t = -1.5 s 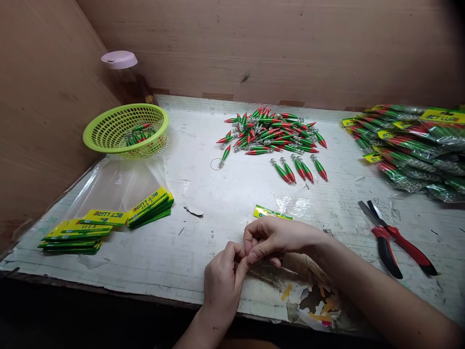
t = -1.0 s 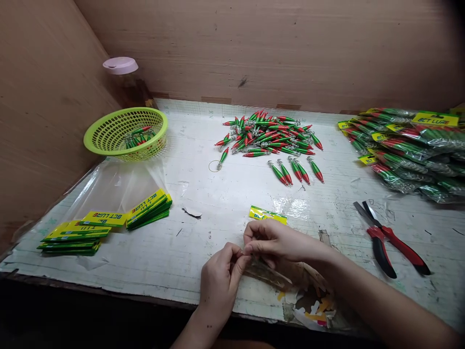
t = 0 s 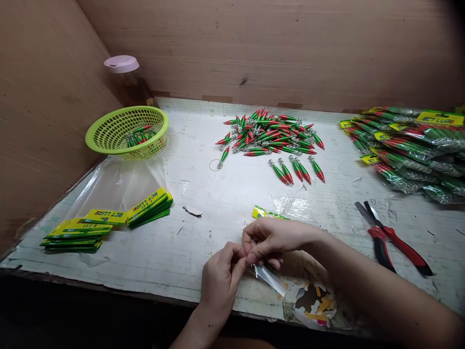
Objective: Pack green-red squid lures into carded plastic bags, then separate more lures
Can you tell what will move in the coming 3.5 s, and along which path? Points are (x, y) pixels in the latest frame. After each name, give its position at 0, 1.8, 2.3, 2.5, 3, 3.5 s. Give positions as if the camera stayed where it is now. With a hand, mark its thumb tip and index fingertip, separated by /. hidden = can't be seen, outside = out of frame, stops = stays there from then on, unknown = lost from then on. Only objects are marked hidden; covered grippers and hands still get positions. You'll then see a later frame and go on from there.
carded plastic bag filled with five lures: (271, 241) hidden (259, 230) (262, 232) (264, 241) (265, 240)

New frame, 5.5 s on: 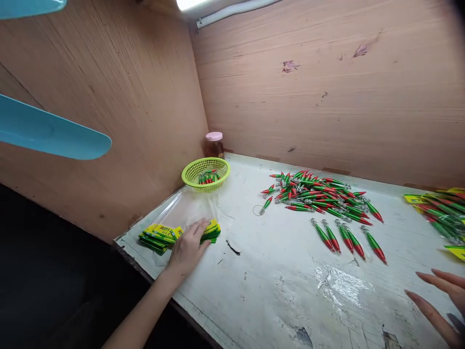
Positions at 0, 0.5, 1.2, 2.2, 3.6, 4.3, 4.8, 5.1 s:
clear plastic bag with yellow header card: (203, 213) (206, 213) (317, 289) (304, 304) (291, 292) (287, 298) (280, 293) (293, 247)
green-red squid lure: (323, 237) (323, 237) (323, 237) (323, 237) (329, 245) (300, 300) (297, 304) (310, 251)
left hand: (207, 236)/(209, 222) (227, 212)/(221, 213) (291, 245)/(283, 222) (311, 293)/(322, 294) (306, 293)/(322, 284) (310, 298)/(328, 301) (310, 283)/(332, 308) (265, 214)/(302, 236)

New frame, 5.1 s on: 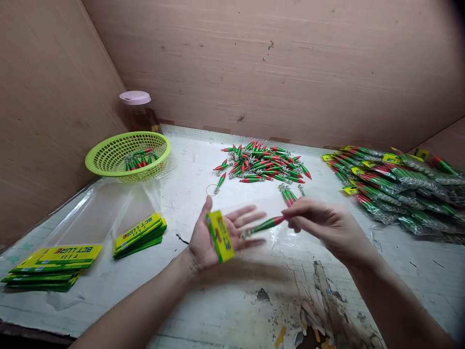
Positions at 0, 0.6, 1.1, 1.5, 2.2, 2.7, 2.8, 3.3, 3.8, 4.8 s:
clear plastic bag with yellow header card: (248, 229) (248, 231) (247, 230) (239, 226) (247, 230) (249, 231) (247, 231) (245, 228) (227, 202) (229, 204)
green-red squid lure: (264, 226) (240, 228) (238, 233) (232, 226) (239, 233) (244, 239) (239, 238) (237, 233) (245, 228) (265, 229)
green-red squid lure: (286, 196) (286, 196) (286, 196) (303, 214) (257, 225) (248, 228) (244, 230) (243, 227) (254, 223) (274, 203)
left hand: (215, 199)/(256, 212) (245, 222)/(243, 212) (246, 222)/(244, 213) (239, 216)/(237, 208) (247, 222)/(248, 212) (250, 226)/(252, 215) (249, 225)/(250, 214) (246, 222)/(246, 213) (232, 204)/(227, 190) (221, 205)/(219, 193)
right hand: (289, 221)/(282, 218) (262, 242)/(250, 233) (292, 205)/(294, 208) (310, 229)/(311, 237) (271, 247)/(269, 247) (268, 244)/(258, 231) (268, 248)/(255, 236) (294, 217)/(295, 222) (271, 242)/(275, 251) (262, 219)/(272, 213)

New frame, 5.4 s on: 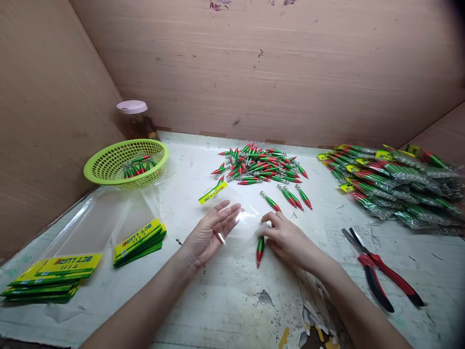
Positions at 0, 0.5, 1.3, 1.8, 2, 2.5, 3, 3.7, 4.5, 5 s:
clear plastic bag with yellow header card: (232, 215) (225, 216) (234, 227) (238, 228) (238, 228) (240, 231) (239, 229) (243, 225) (235, 220) (229, 218)
green-red squid lure: (261, 248) (261, 233) (234, 238) (240, 228) (240, 227) (237, 227) (234, 228) (230, 224) (224, 224) (220, 219)
green-red squid lure: (272, 203) (272, 203) (272, 203) (272, 203) (272, 203) (272, 203) (272, 203) (272, 203) (268, 198) (291, 227)
left hand: (230, 212)/(228, 202) (228, 210)/(219, 200) (235, 217)/(231, 208) (239, 219)/(237, 212) (240, 218)/(238, 211) (233, 215)/(241, 213) (233, 214)/(241, 212) (244, 223)/(245, 215) (229, 212)/(236, 207) (221, 208)/(230, 200)
right hand: (274, 236)/(259, 235) (268, 243)/(271, 244) (253, 252)/(245, 246) (258, 243)/(249, 233) (258, 243)/(249, 230) (253, 244)/(249, 229) (250, 255)/(239, 227) (249, 249)/(239, 229) (267, 198)/(268, 198) (295, 223)/(298, 225)

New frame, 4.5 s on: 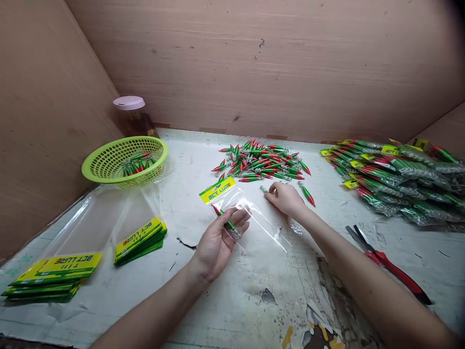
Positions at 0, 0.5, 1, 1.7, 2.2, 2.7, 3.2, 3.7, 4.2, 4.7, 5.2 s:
clear plastic bag with yellow header card: (237, 218) (230, 216) (240, 221) (244, 231) (246, 230) (246, 232) (237, 221) (238, 222) (241, 224) (241, 229) (245, 232)
green-red squid lure: (226, 222) (221, 217) (230, 222) (234, 229) (235, 229) (233, 232) (228, 224) (228, 225) (230, 226) (230, 229) (232, 231)
green-red squid lure: (270, 195) (298, 226) (256, 232) (247, 229) (243, 224) (240, 229) (234, 218) (235, 219) (237, 221) (236, 225) (238, 227)
green-red squid lure: (290, 193) (290, 193) (290, 193) (290, 193) (290, 193) (290, 193) (290, 193) (290, 193) (288, 190) (306, 259) (249, 225)
left hand: (231, 210)/(238, 205) (222, 206)/(232, 198) (233, 213)/(242, 206) (238, 218)/(246, 213) (241, 221)/(249, 214) (242, 218)/(251, 214) (233, 213)/(243, 207) (234, 215)/(243, 208) (237, 215)/(245, 211) (235, 215)/(244, 211) (239, 218)/(248, 214)
right hand: (269, 195)/(271, 195) (299, 221)/(303, 223) (270, 243)/(264, 232) (266, 247)/(258, 237) (262, 242)/(251, 227) (260, 249)/(249, 233) unknown

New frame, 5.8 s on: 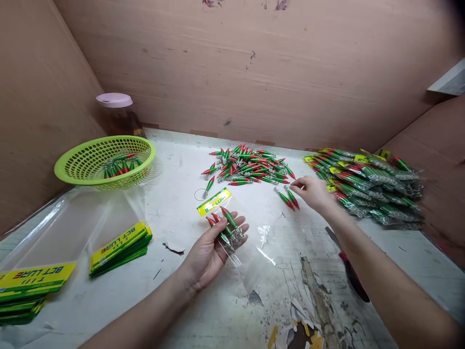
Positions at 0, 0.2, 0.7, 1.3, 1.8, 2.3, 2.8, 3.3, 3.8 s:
green-red squid lure: (219, 233) (218, 232) (220, 235) (219, 235) (220, 236) (220, 239) (220, 238) (221, 239) (216, 242)
green-red squid lure: (225, 229) (223, 228) (226, 231) (225, 231) (225, 232) (226, 235) (226, 234) (227, 234) (221, 238)
green-red squid lure: (231, 221) (230, 221) (231, 228) (230, 226) (231, 228) (230, 230) (231, 230) (232, 229) (226, 232)
green-red squid lure: (286, 200) (286, 200) (282, 199) (252, 256) (237, 225) (237, 227) (241, 223) (236, 223) (229, 226)
right hand: (292, 190)/(292, 192) (278, 190)/(281, 189) (277, 191)/(277, 189) (282, 292)/(269, 289) (263, 251)/(252, 237) (257, 261)/(248, 250) (256, 251)/(252, 233) (257, 252)/(250, 232) (254, 264)/(246, 238)

